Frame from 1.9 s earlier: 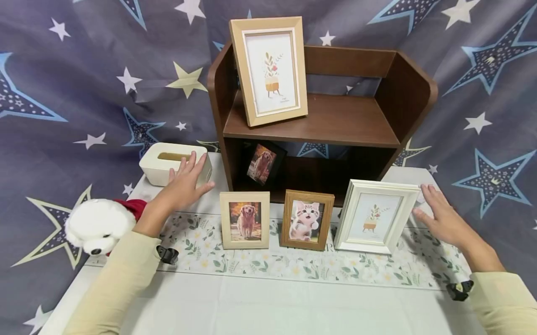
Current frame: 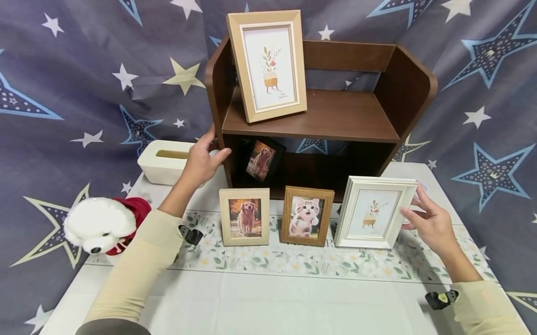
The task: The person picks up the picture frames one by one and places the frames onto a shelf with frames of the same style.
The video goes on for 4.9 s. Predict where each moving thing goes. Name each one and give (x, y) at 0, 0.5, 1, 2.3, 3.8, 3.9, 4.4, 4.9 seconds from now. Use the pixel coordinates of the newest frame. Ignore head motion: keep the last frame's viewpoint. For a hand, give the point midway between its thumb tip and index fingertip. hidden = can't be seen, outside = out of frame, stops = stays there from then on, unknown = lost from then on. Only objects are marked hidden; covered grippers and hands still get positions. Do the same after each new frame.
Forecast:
large white picture frame: (374, 212) (375, 211) (382, 207) (413, 165) (387, 73) (386, 72) (377, 64) (372, 63)
right hand: (401, 197) (402, 195) (411, 190) (459, 143) (438, 54) (435, 50) (423, 41) (413, 37)

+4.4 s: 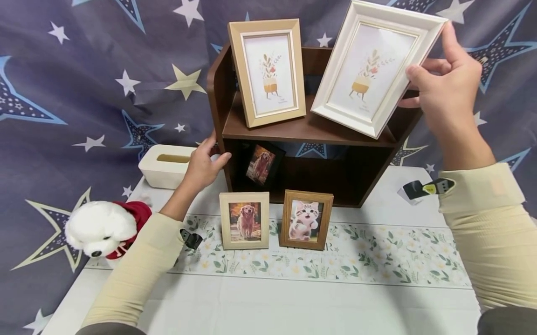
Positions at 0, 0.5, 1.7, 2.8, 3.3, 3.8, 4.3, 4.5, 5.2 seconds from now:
large white picture frame: (373, 71) (368, 69) (362, 74) stops
right hand: (418, 49) (408, 45) (399, 52) (388, 87) (367, 129) (348, 163) (334, 182) (330, 186) (324, 200)

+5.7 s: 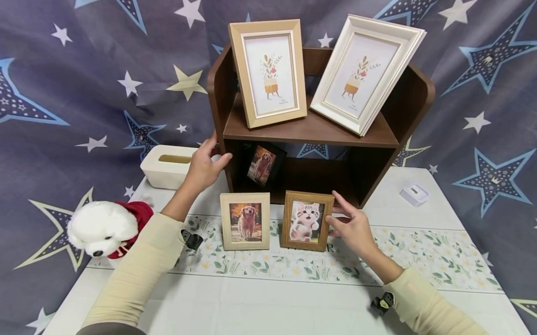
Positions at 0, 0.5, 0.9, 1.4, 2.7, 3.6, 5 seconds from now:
brown frame with kitten photo: (306, 221) (306, 221) (307, 216) (309, 203) (309, 179) (308, 169) (299, 167)
right hand: (323, 204) (323, 203) (325, 199) (328, 187) (329, 168) (327, 158) (314, 157)

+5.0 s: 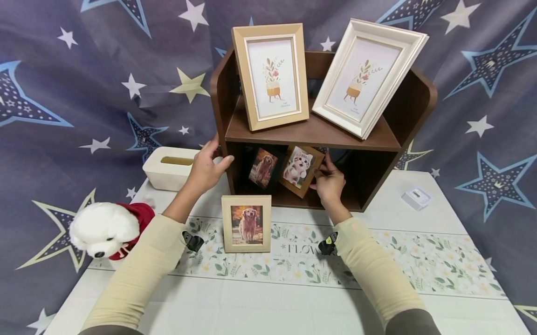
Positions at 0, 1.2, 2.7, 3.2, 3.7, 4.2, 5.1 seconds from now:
right hand: (316, 159) (321, 162) (283, 188) (271, 196) (264, 201) stops

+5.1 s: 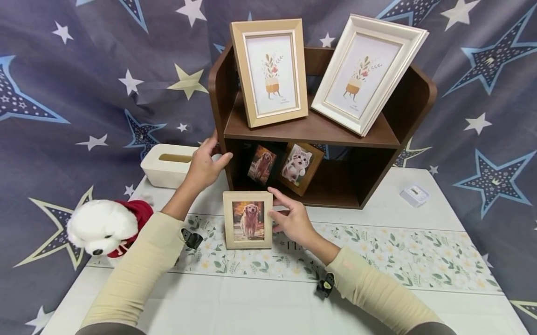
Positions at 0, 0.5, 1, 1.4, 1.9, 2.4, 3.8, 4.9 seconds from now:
small beige frame with dog photo: (248, 220) (256, 214) (268, 206) (276, 202) (286, 198) (298, 196) (331, 189) (343, 179)
right hand: (263, 199) (271, 193) (285, 188) (293, 184) (304, 182) (317, 180) (352, 177) (361, 173)

